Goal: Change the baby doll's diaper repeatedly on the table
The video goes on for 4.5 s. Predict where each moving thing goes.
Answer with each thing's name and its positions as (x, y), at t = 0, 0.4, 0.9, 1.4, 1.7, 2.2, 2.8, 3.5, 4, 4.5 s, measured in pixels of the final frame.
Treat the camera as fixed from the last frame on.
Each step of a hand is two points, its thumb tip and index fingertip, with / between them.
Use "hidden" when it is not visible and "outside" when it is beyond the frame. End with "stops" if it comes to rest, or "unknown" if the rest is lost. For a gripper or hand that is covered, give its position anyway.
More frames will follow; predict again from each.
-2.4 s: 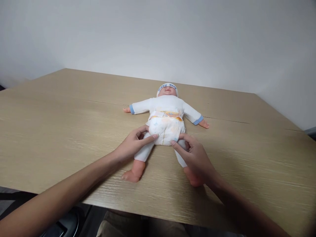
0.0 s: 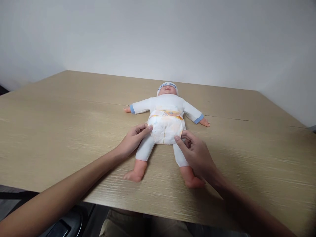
baby doll in white outfit: (166, 110) (166, 110) (166, 110) (166, 110) (166, 110) (167, 113) (168, 112) outside outside outside
white diaper with orange print: (166, 128) (167, 127) (166, 127) (167, 128) (167, 128) (169, 129) (169, 127) hidden outside outside
left hand: (154, 126)/(154, 134) (156, 127)/(153, 132) (154, 128)/(154, 131) (145, 138)/(148, 131) (138, 130)/(137, 120) (147, 110)/(144, 103) (148, 109)/(143, 104) (123, 235)/(118, 207) unknown
right hand: (175, 136)/(178, 142) (177, 135)/(178, 140) (176, 136)/(177, 139) (185, 144)/(182, 138) (197, 128)/(198, 120) (186, 114)/(188, 106) (187, 112)/(188, 110) (229, 165)/(217, 144) outside outside

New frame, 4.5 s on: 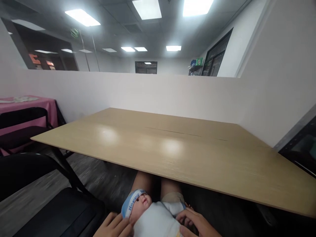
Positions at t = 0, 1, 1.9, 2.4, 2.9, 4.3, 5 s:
baby doll in white outfit: (159, 224) outside (162, 229) (159, 230) outside outside (144, 236)
white diaper with orange print: (184, 232) outside hidden hidden (190, 213) (176, 202) (174, 188)
left hand: (165, 219)/(166, 202) outside outside outside outside outside outside

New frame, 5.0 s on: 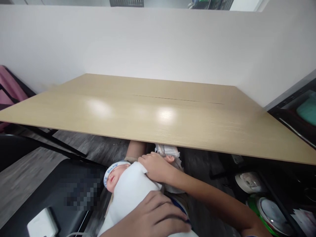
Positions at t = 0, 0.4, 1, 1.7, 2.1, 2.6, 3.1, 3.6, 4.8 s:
baby doll in white outfit: (136, 197) (141, 208) (179, 190) (170, 136) (167, 115) (165, 106) (165, 97) (167, 96) (165, 91)
right hand: (146, 167)/(142, 166) (164, 176)/(151, 165) (216, 177)/(211, 165) (193, 130)/(193, 129) (184, 112)/(187, 113) (180, 103)/(182, 103) (181, 95)/(185, 93) (185, 97)/(186, 93) unknown

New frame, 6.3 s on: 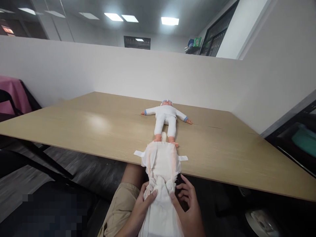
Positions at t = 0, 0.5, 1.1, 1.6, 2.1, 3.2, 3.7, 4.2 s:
baby doll in white outfit: (166, 115) (166, 115) (166, 115) (165, 114) (164, 108) stops
white diaper with orange print: (161, 184) (163, 189) (161, 172) (159, 160) (162, 153) hidden hidden (161, 127)
left hand: (156, 189)/(156, 183) (156, 198)/(155, 185) (147, 139)/(156, 132) (165, 142)/(171, 143) (173, 119)/(177, 114) (173, 110)/(177, 104) (172, 110)/(176, 105) (172, 116)/(175, 111)
right hand: (173, 190)/(180, 176) (153, 161)/(154, 150) (154, 160)/(155, 149) (155, 162)/(154, 148) (156, 147)/(156, 138) unknown

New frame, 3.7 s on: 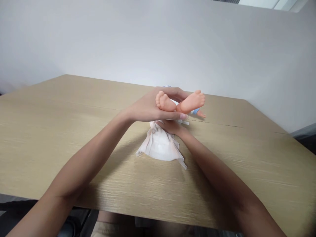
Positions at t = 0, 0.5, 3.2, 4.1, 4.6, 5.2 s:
baby doll in white outfit: (172, 105) (170, 110) (164, 116) stops
white diaper with orange print: hidden (161, 141) (164, 129) (164, 131) (164, 132) (163, 129)
left hand: (185, 119)/(194, 106) (186, 132)/(190, 117) (156, 111)/(152, 115) (181, 128)/(181, 118) (180, 129)/(180, 114) (140, 124)/(141, 122)

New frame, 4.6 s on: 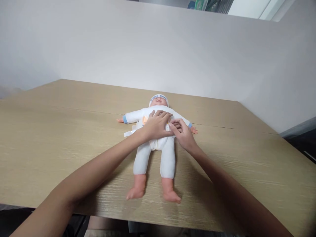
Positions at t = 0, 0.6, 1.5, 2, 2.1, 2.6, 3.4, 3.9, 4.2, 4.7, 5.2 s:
left hand: (174, 131)/(174, 117) (134, 127)/(136, 125) (151, 114)/(144, 123) (149, 117)/(147, 116) (148, 117)/(147, 118) (144, 114)/(142, 114) (155, 145)/(147, 144) (152, 144)/(148, 146) (150, 145)/(147, 145) (151, 142)/(144, 138) (151, 139)/(148, 137)
right hand: (169, 123)/(169, 123) (174, 133)/(167, 122) (146, 125)/(147, 115) (153, 117)/(149, 113) (153, 116)/(150, 112) (160, 118)/(153, 113) (163, 147)/(166, 151) (162, 148)/(162, 147) (160, 154)/(159, 147) (162, 145)/(167, 139) (164, 142)/(165, 144)

